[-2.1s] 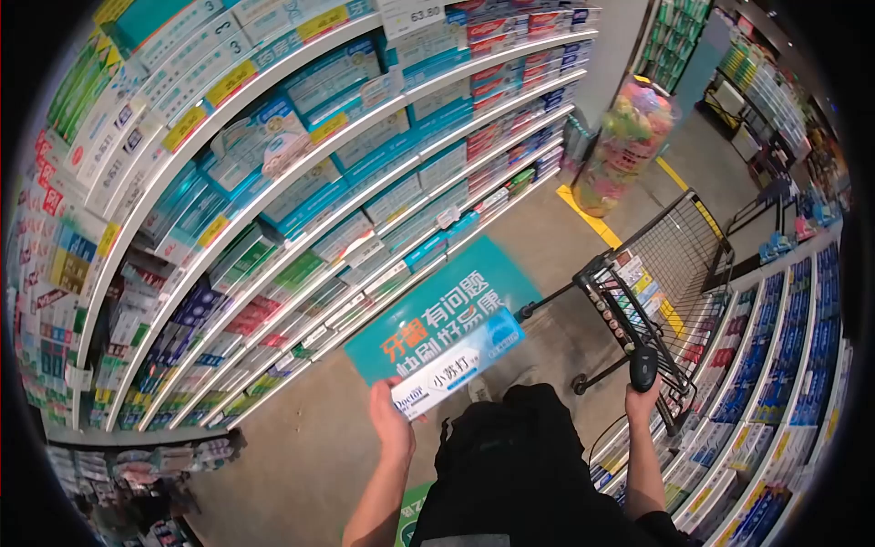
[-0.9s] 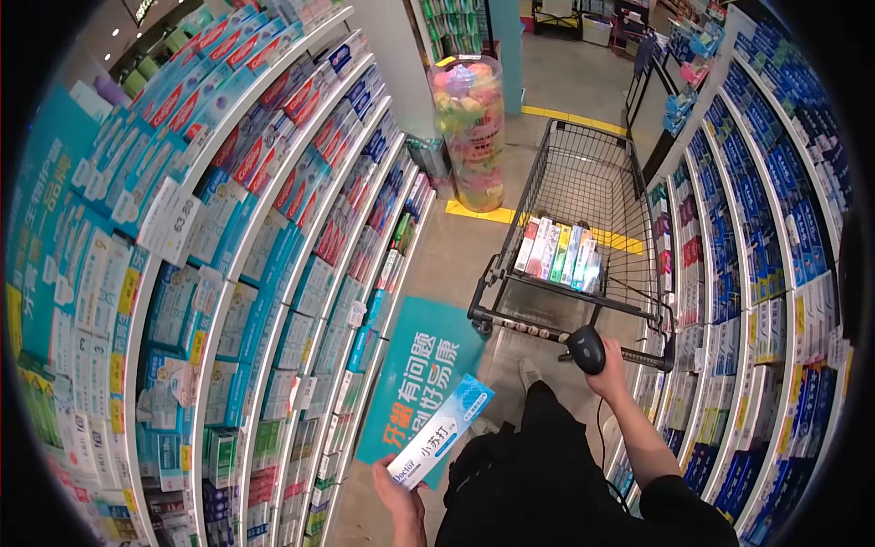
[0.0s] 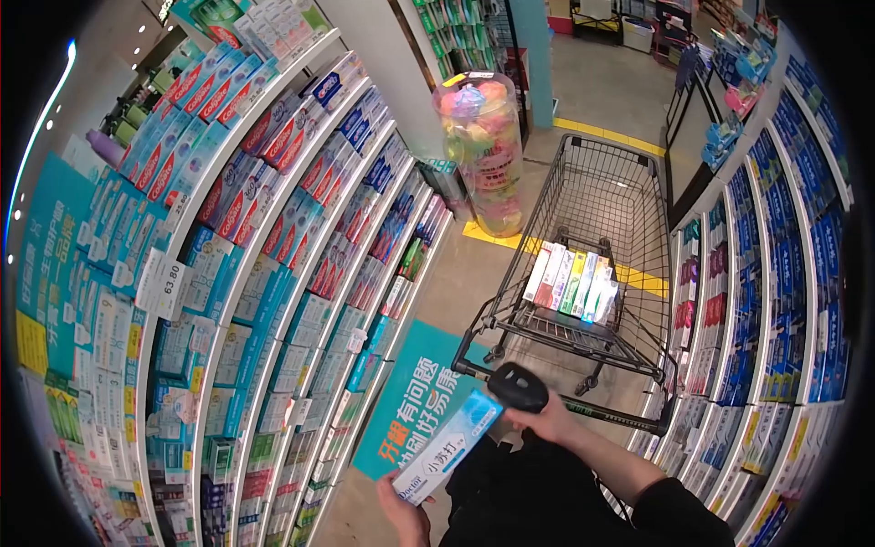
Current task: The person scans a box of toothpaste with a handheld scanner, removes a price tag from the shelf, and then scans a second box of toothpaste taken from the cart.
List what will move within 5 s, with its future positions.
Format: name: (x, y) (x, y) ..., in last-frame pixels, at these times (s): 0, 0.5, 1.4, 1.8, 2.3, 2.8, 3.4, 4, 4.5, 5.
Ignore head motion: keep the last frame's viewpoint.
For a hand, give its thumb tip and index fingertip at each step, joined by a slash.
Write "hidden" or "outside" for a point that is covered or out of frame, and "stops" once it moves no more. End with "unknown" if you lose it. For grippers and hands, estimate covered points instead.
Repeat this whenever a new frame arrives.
white and blue toothpaste box: (447, 449) (415, 434) (467, 449) (468, 453) (470, 454) (469, 459) (477, 464) (478, 461) (478, 455) (459, 451)
black handheld barcode scanner: (518, 388) (559, 363) (528, 381) (528, 391) (531, 392) (528, 402) (534, 398) (536, 395) (551, 379) (555, 373)
left hand: (378, 481)/(395, 471) (349, 471)/(366, 461) (394, 473)/(413, 468) (402, 471)/(418, 469) (407, 472)/(424, 471) (413, 472)/(429, 470) (422, 475)/(437, 472) (421, 475)/(439, 471) (420, 476)/(436, 472) (399, 469)/(416, 466)
right hand: (509, 413)/(508, 406) (572, 383)/(576, 370) (516, 411)/(516, 397) (514, 423)/(514, 405) (517, 422)/(519, 404) (515, 433)/(520, 416) (518, 429)/(520, 411) (522, 422)/(522, 407) (536, 407)/(540, 394) (554, 400)/(555, 390)

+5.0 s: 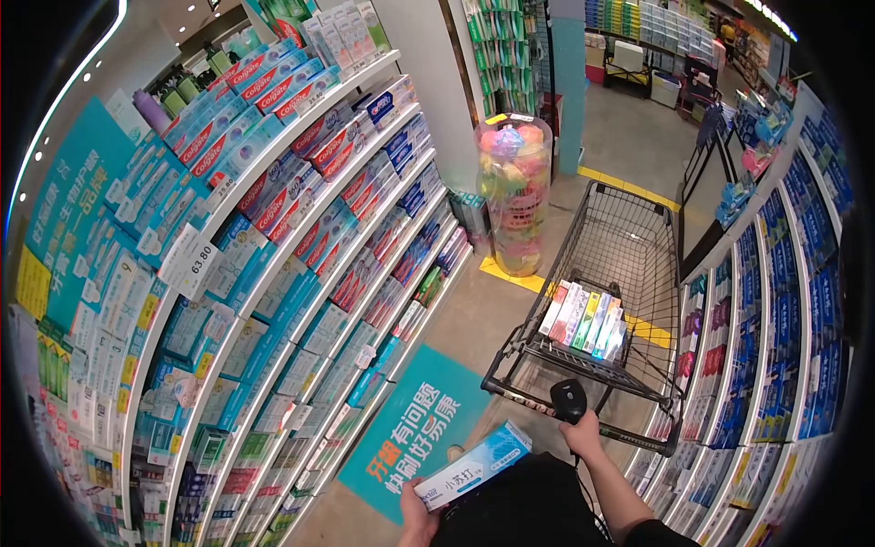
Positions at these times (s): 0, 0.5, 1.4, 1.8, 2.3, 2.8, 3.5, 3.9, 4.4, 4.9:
white and blue toothpaste box: (473, 466) (455, 472) (482, 479) (474, 491) (411, 495) (402, 501) (421, 500) (422, 501) (418, 503) (407, 513)
black handheld barcode scanner: (569, 401) (571, 403) (561, 406) (562, 406) (563, 406) (561, 408) (570, 403) (568, 404) (561, 406) (559, 418)
black wire shopping cart: (602, 304) (588, 309) (593, 311) (590, 314) (576, 349) (576, 335) (580, 330) (580, 330) (575, 332) (564, 351)
left hand: (412, 479)/(428, 478) (394, 480)/(408, 480) (422, 496)/(436, 492) (417, 508)/(432, 506) (359, 521)/(374, 517) (350, 523)/(365, 520) (367, 521)/(382, 519) (368, 521)/(382, 520) (364, 523)/(379, 522) (358, 532)/(372, 529)
right hand: (565, 426)/(567, 417) (563, 425)/(565, 411) (561, 425)/(563, 411) (561, 427)/(563, 411) (558, 427)/(563, 411) (558, 426)/(565, 412) (562, 428)/(563, 416) (560, 429)/(564, 418) (557, 428)/(561, 413) (547, 443)/(550, 431)

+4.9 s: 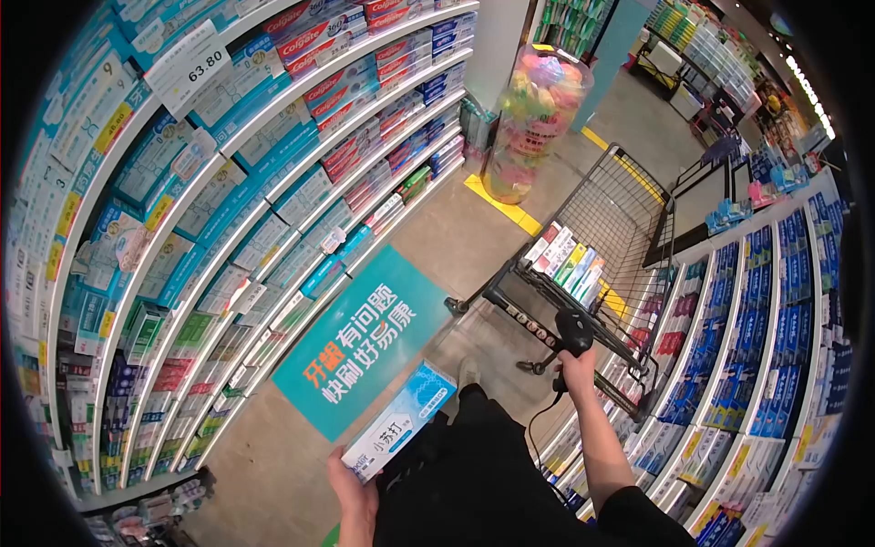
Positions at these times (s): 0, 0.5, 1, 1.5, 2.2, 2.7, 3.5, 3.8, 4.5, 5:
white and blue toothpaste box: (399, 424) (365, 445) (350, 425) (343, 422) (354, 450) (332, 480) (338, 491) (342, 495) (343, 525) (281, 520)
black handheld barcode scanner: (574, 332) (545, 359) (548, 379) (550, 371) (549, 364) (535, 377) (510, 446) (501, 446) (484, 459) (461, 480)
black wire shopping cart: (592, 264) (581, 295) (584, 305) (566, 319) (567, 307) (556, 336) (512, 399) (513, 397) (513, 422) (484, 454)
left hand: (336, 448)/(352, 445) (306, 463)/(319, 458) (293, 446)/(309, 443) (281, 447)/(298, 447) (299, 472)/(314, 470) (284, 493)/(297, 490) (288, 499)/(301, 496) (295, 506)/(307, 502) (295, 541)/(309, 536) (234, 526)/(247, 521)
right hand: (558, 357)/(560, 346) (534, 382)/(543, 367) (538, 398)/(551, 381) (540, 389)/(547, 379) (538, 387)/(544, 373) (526, 399)/(532, 389) (492, 458)/(503, 450) (487, 455)/(492, 447) (470, 474)/(480, 468) (448, 493)/(458, 487)

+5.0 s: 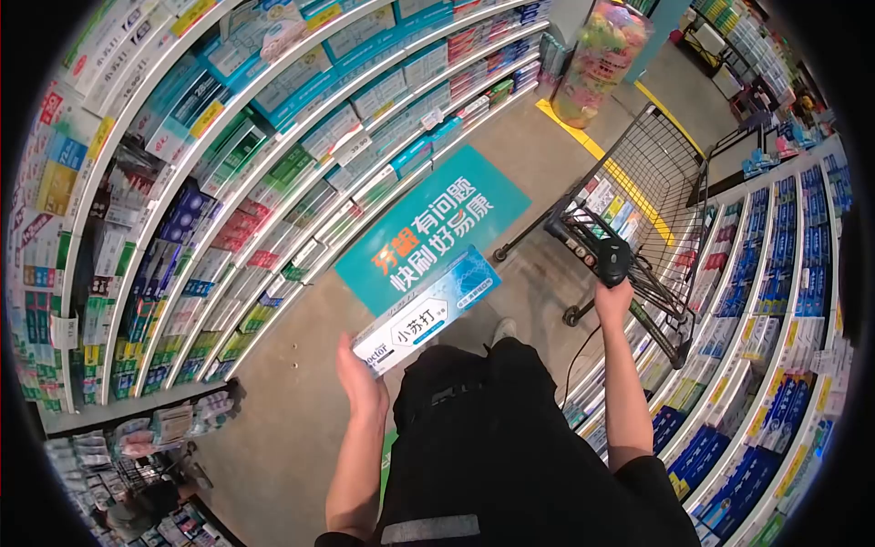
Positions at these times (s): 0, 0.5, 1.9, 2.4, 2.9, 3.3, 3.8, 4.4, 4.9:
white and blue toothpaste box: (425, 313) (378, 326) (376, 339) (372, 342) (382, 366) (389, 411) (382, 442) (324, 446) (289, 436)
black handheld barcode scanner: (614, 261) (585, 293) (510, 351) (511, 351) (510, 355) (508, 367) (517, 387) (532, 405) (512, 413)
black wire shopping cart: (637, 222) (601, 240) (563, 280) (566, 276) (569, 283) (592, 309) (588, 331) (542, 350) (514, 367)
left hand: (342, 338)/(364, 330) (302, 340)/(320, 338) (306, 337)/(322, 340) (306, 342)/(323, 343) (314, 361)/(331, 363) (319, 416)/(337, 415) (318, 445)/(333, 443) (275, 440)/(287, 443) (247, 435)/(258, 436)
right hand: (602, 279)/(608, 274) (574, 308)/(580, 303) (502, 366)/(513, 355) (504, 368)/(515, 353) (506, 375)/(517, 355) (507, 387)/(518, 364) (508, 403)/(519, 392) (505, 415)/(510, 403) (492, 424)/(501, 408)

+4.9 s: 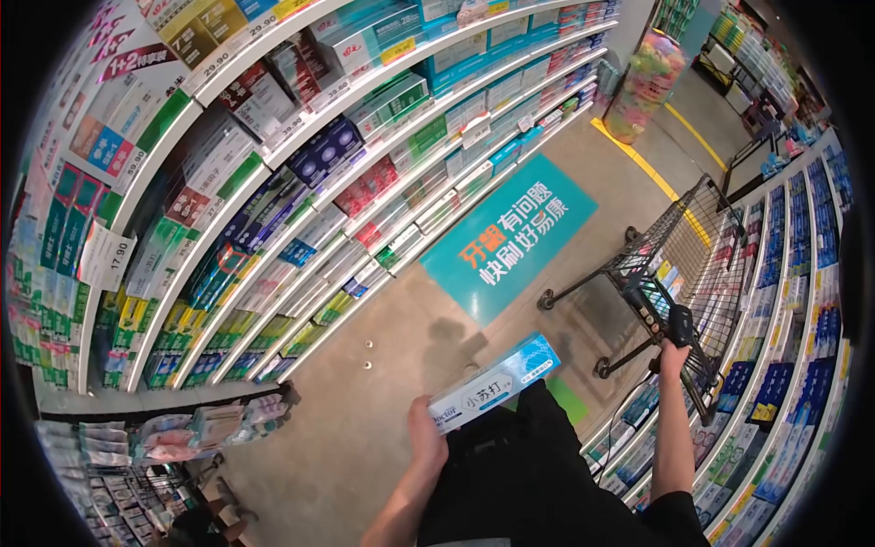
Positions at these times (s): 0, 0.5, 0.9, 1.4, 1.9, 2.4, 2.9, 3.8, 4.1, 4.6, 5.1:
white and blue toothpaste box: (492, 384) (474, 388) (465, 391) (461, 394) (456, 398) (429, 393) (387, 427) (213, 365) (154, 341) (127, 323) (122, 329)
black handheld barcode scanner: (680, 325) (677, 336) (669, 342) (663, 344) (656, 348) (644, 360) (613, 376) (538, 421) (515, 421) (484, 419) (485, 418)
black wire shopping cart: (677, 284) (666, 303) (666, 311) (665, 321) (667, 327) (665, 347) (663, 364) (578, 407) (554, 412) (529, 418) (524, 419)
left hand: (423, 398)/(437, 398) (404, 399)/(418, 399) (398, 400)/(413, 402) (391, 406)/(406, 405) (387, 409)/(401, 409) (359, 408)/(375, 407) (322, 453)/(338, 447) (181, 380)/(184, 379) (132, 365)/(130, 359) (105, 348)/(103, 343) (103, 354)/(102, 351)
right hand: (665, 341)/(668, 326) (659, 348)/(658, 343) (652, 355)/(652, 348) (646, 359)/(648, 354) (638, 363)/(640, 356) (628, 375)/(631, 367) (605, 395)/(617, 380) (531, 436)/(555, 426) (506, 433)/(531, 426) (477, 429)/(498, 423) (479, 428)/(499, 420)

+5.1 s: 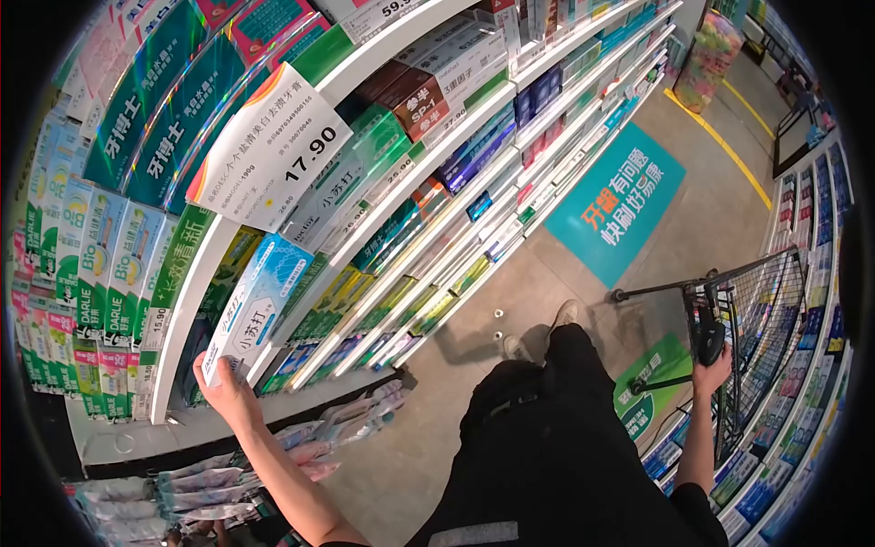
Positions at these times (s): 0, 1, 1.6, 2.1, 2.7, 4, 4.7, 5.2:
white and blue toothpaste box: (256, 309) (238, 291) (238, 277) (239, 276) (233, 273) (235, 259) stops
left hand: (217, 357)/(209, 352) (205, 338)/(200, 331) (201, 322)/(194, 315) (202, 318)/(198, 309) (210, 301)/(207, 295) (214, 287)/(208, 277) (219, 281)/(203, 270) (226, 279)/(209, 268)

